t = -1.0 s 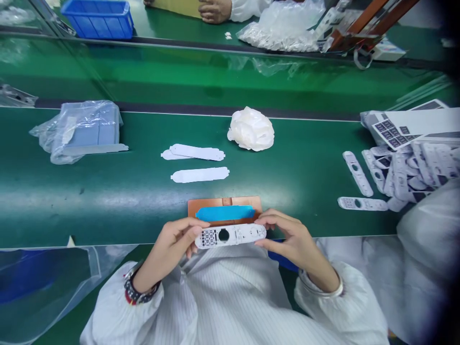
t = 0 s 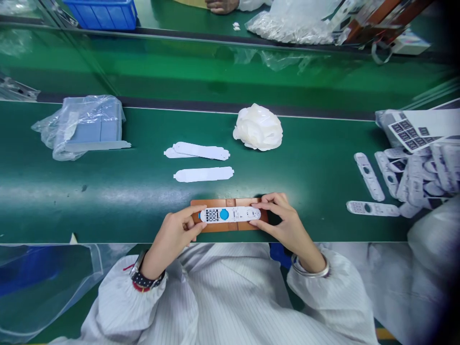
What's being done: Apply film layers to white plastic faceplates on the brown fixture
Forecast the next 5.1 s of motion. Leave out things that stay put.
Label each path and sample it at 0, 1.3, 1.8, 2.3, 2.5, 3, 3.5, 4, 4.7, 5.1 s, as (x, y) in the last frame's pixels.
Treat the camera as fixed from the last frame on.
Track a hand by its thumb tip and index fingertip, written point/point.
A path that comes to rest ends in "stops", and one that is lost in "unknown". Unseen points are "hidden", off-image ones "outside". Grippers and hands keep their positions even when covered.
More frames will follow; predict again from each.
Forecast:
white plastic faceplate: (231, 214) (221, 205) (204, 194) outside outside outside outside hidden hidden hidden
blue adhesive film strip: (225, 214) (224, 215) (207, 235) hidden hidden hidden hidden hidden hidden hidden
white-backed blue film strip: (204, 174) (204, 174) (204, 174) (204, 174) (204, 175) (209, 170) (232, 205) (230, 213) stops
left hand: (205, 223)/(207, 208) (200, 222)/(211, 214) (183, 237)/(175, 225) unknown
right hand: (251, 218)/(250, 207) (252, 213)/(248, 208) (264, 220)/(258, 210) (234, 196)/(226, 195) (219, 183)/(214, 176) (224, 174)/(223, 166) (249, 197)/(245, 194) (247, 208)/(243, 208) (249, 210)/(247, 207) (198, 213)/(200, 213)

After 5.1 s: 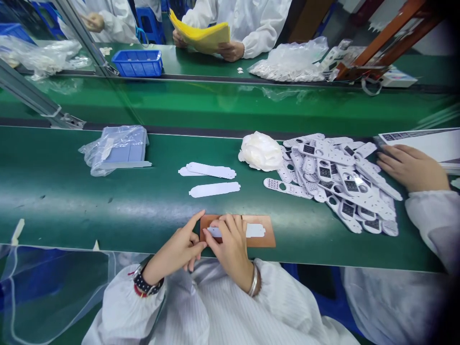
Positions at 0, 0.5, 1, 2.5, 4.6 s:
white backing paper strip: hidden hidden hidden (235, 231) (262, 149)
left hand: (206, 243)/(204, 212) (207, 241)/(204, 211) (203, 237)/(206, 213) (208, 226)/(215, 218) (211, 226)/(211, 216)
right hand: (208, 227)/(209, 227) (208, 233)/(206, 231) (209, 229)/(210, 231) (212, 228)/(212, 235) (269, 161)/(264, 154)

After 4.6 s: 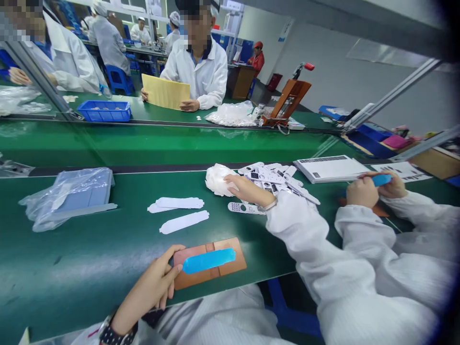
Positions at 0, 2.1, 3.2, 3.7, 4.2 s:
white plastic faceplate: hidden (207, 315) (210, 262) stops
left hand: (184, 264)/(184, 252) (212, 323)/(210, 311) (184, 277)/(182, 255) (186, 274)/(189, 261) (187, 274)/(189, 264)
right hand: (228, 189)/(223, 184) (214, 319)/(209, 309) (229, 265)/(226, 252) (230, 261)/(227, 251) (232, 263)/(228, 251)

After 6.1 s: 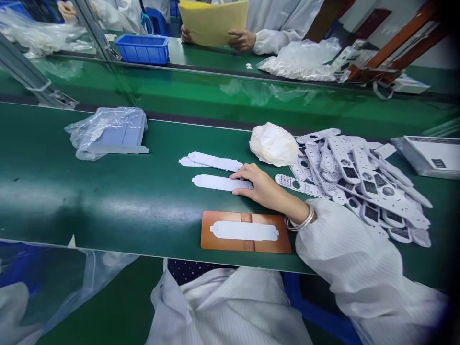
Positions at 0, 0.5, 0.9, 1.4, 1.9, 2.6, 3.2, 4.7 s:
white-backed blue film strip: (222, 183) (220, 189) (249, 225) (243, 230) stops
right hand: (233, 190)/(228, 180) (248, 186)/(248, 187) (259, 221)/(258, 225) (254, 224)/(253, 224) (270, 225)/(271, 225) (238, 231)/(238, 227) (214, 230)/(212, 227) (219, 225)/(217, 236)

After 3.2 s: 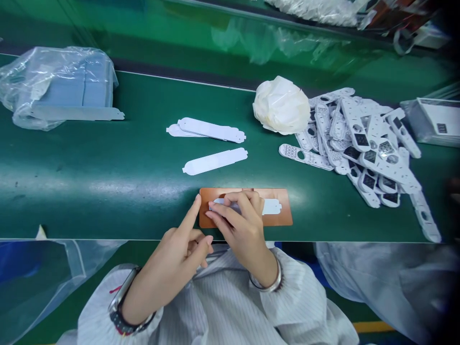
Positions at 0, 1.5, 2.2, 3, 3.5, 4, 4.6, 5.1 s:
white backing paper strip: hidden hidden hidden hidden (246, 210) (264, 204) (370, 40) (283, 105)
left hand: (210, 234)/(196, 195) (212, 203)/(219, 191) (206, 206)/(218, 191) (197, 203)/(215, 188) (205, 205)/(217, 194) (210, 203)/(216, 194) (211, 202)/(212, 190) (210, 203)/(210, 188)
right hand: (213, 209)/(211, 206) (219, 203)/(217, 215) (216, 214)/(210, 212) (210, 205)/(213, 209) (223, 206)/(220, 217) (294, 205)/(292, 213) (347, 111)/(324, 123) (285, 116)/(279, 115)

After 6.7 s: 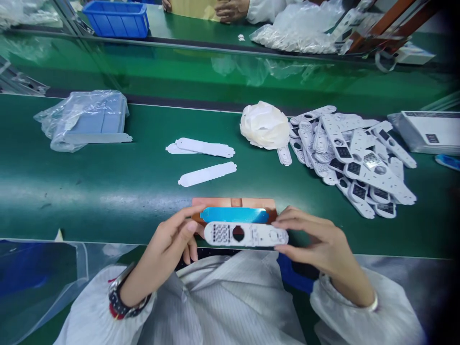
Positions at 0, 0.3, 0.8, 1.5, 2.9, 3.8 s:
white plastic faceplate: (246, 234) (239, 217) (236, 215) (236, 216) hidden hidden
left hand: (197, 223)/(206, 213) (203, 221)/(208, 202) (207, 221)/(212, 209) (207, 220)/(211, 211) (100, 181)/(110, 168) (192, 176)/(192, 167)
right hand: (272, 246)/(270, 230) (264, 223)/(260, 211) (260, 221)/(256, 210) (265, 216)/(260, 216) (206, 185)/(185, 183) (202, 181)/(200, 170)

